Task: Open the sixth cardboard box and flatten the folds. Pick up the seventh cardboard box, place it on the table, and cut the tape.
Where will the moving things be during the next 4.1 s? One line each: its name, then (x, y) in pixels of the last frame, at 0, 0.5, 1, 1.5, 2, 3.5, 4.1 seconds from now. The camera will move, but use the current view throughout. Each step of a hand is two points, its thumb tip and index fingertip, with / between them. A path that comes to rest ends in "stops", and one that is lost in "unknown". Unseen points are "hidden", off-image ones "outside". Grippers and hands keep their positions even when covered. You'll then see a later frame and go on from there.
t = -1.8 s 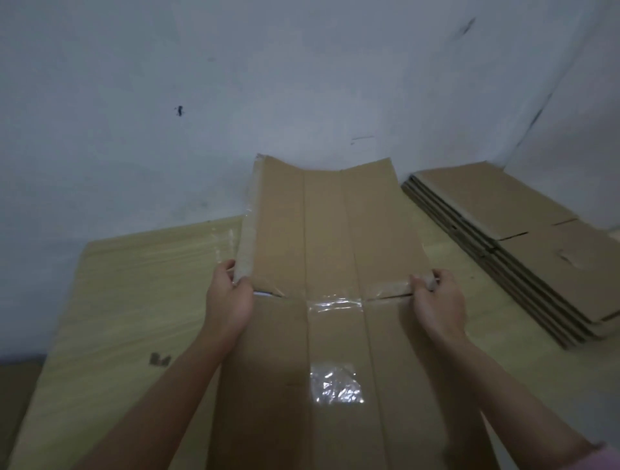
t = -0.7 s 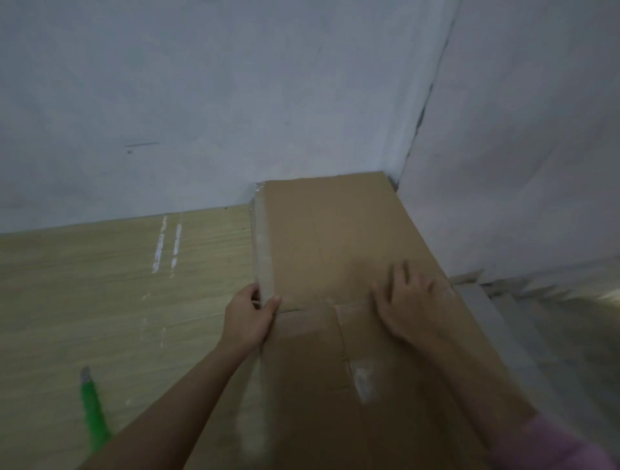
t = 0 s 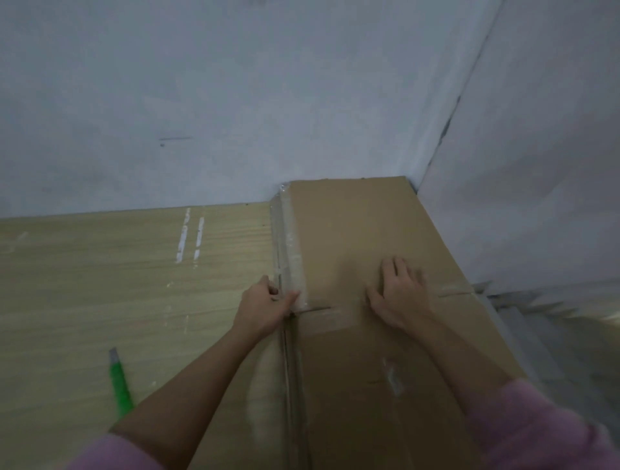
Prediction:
flattened cardboard box: (378, 302) (120, 330) stops
left hand: (295, 287)/(272, 286) (31, 248)/(27, 220) outside outside outside outside outside
right hand: (368, 281)/(385, 257) (148, 239)/(180, 204) outside outside outside outside outside

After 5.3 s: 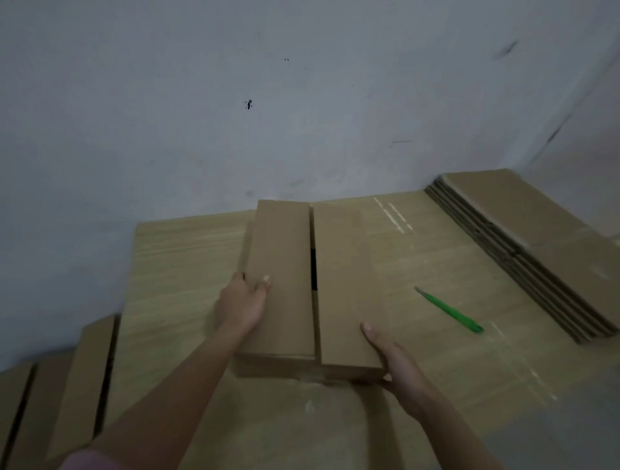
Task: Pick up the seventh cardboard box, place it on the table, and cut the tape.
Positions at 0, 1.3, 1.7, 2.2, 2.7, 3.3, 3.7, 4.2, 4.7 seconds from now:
taped cardboard box: (313, 289) (325, 241) (359, 267) (365, 276) (350, 266) (351, 267) (362, 268) (364, 272) (359, 268)
green utility knife: (450, 311) (442, 302) (454, 232) (344, 224) (310, 218) (298, 219) (301, 217) hidden hidden
left hand: (265, 274)/(247, 278) (357, 283)/(343, 242) (373, 309)/(366, 280) (293, 231)/(282, 219) (294, 222)/(284, 214) (293, 224)/(284, 216) (293, 223)/(285, 220) stops
right hand: (360, 326)/(358, 330) (439, 319)/(443, 298) (445, 238)/(444, 235) (332, 232)/(332, 233) (316, 226)/(295, 219) (307, 228)/(289, 211) (310, 225)/(291, 209) (322, 233)/(304, 221) (357, 250)/(335, 237)

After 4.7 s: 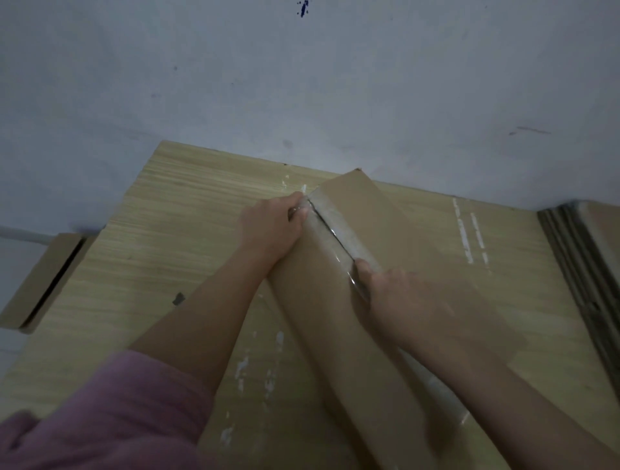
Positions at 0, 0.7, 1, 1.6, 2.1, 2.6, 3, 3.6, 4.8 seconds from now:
taped cardboard box: (373, 296) (364, 305) (366, 306) (372, 285) (370, 278) (371, 281) (384, 283) (388, 285) (400, 288)
green utility knife: hidden hidden hidden hidden hidden (484, 407) (478, 398) (471, 386) (498, 389)
left hand: (304, 204)/(300, 196) (367, 330)/(351, 288) (368, 321)/(354, 272) (391, 307)/(383, 282) (382, 305)/(378, 288) (387, 302)/(385, 275) (459, 383)/(415, 285) (459, 377)/(418, 283) (477, 387)/(450, 308)
right hand: (373, 276)/(352, 244) (383, 309)/(367, 272) (415, 344)/(398, 325) (455, 366)/(426, 314) (420, 333)/(403, 316) (483, 409)/(457, 341) (468, 379)/(471, 324) (472, 365)/(468, 329) (488, 369)/(473, 337)

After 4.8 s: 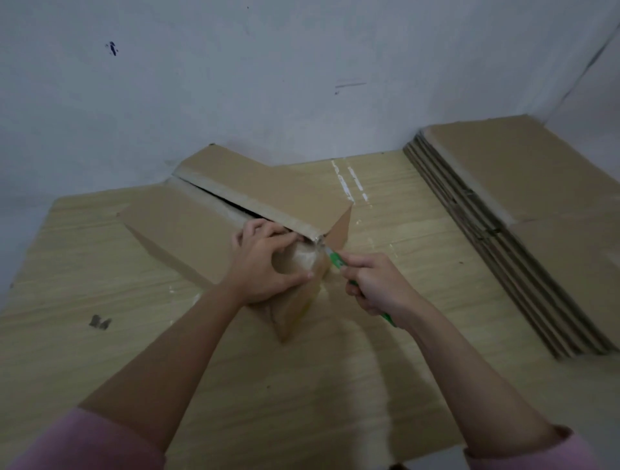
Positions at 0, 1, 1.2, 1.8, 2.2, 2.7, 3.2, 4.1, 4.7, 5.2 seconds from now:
taped cardboard box: (244, 228) (244, 226) (245, 227) (244, 224) (243, 224) (245, 224) (244, 221) (231, 222) (219, 224) (214, 221)
green utility knife: (354, 278) (351, 269) (358, 274) (321, 297) (323, 298) (321, 283) (319, 287) (336, 317) (295, 247) (331, 282)
left hand: (315, 276)/(305, 234) (312, 278)/(302, 242) (312, 277)/(302, 241) (314, 267)/(304, 235) (314, 260)/(304, 234) (314, 258)/(305, 235) (312, 259)/(305, 235) (298, 262)/(278, 244) (227, 269)/(229, 261) (216, 260)/(223, 245)
right hand: (341, 266)/(325, 248) (340, 262)/(318, 249) (342, 267)/(319, 253) (314, 288)/(320, 264) (319, 281)/(313, 256) (321, 281)/(311, 264) (318, 282)/(308, 258) (323, 308)/(320, 284) (255, 261)/(272, 242) (334, 298)/(319, 265)

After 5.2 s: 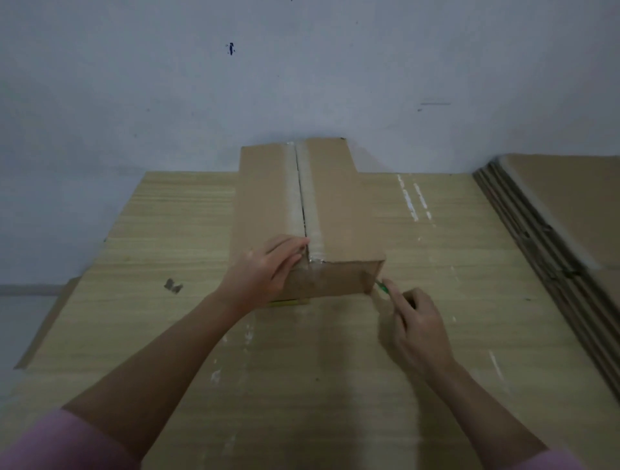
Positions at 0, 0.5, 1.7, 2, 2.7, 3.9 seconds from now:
taped cardboard box: (303, 215) (306, 217) (272, 234) (264, 213) (268, 211) (278, 217)
green utility knife: (390, 295) (431, 322) (431, 322) (425, 317) (411, 304) (359, 232)
left hand: (298, 252)/(307, 238) (301, 253)/(310, 243) (310, 317)/(275, 232) (245, 248)/(251, 200) (330, 264)/(322, 224) (313, 278)/(298, 226)
right hand: (399, 311)/(387, 275) (348, 291)/(332, 278) (338, 207)/(358, 175) (327, 220)/(356, 214) (415, 327)/(412, 317) (323, 245)/(343, 209)

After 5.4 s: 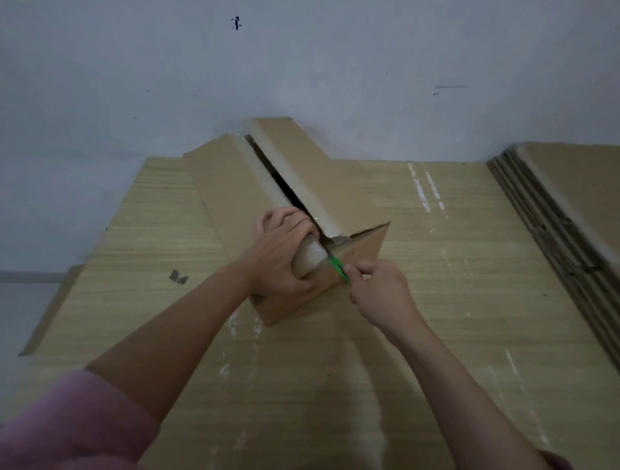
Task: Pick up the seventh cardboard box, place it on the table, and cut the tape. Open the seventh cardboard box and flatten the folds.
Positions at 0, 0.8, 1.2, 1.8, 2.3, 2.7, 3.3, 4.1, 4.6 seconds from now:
taped cardboard box: (286, 208) (302, 213) (311, 213) (296, 219) (266, 195) (214, 192) (223, 202) (218, 206) (209, 209)
green utility knife: (344, 275) (442, 309) (442, 316) stops
left hand: (319, 283)/(315, 238) (323, 295)/(327, 246) (355, 273)/(333, 227) (299, 264)/(274, 233) (271, 264)/(255, 231) (310, 281)/(310, 176) (205, 183)/(209, 133) (98, 114)/(113, 103) (241, 168)/(226, 142)
right hand: (347, 261)/(347, 285) (451, 336)/(449, 316) (371, 260)/(357, 238) (381, 234)/(424, 194) (414, 129)/(405, 137) (271, 75)/(288, 101) (276, 97)/(303, 102) (264, 245)/(250, 201) (313, 180)/(351, 169)

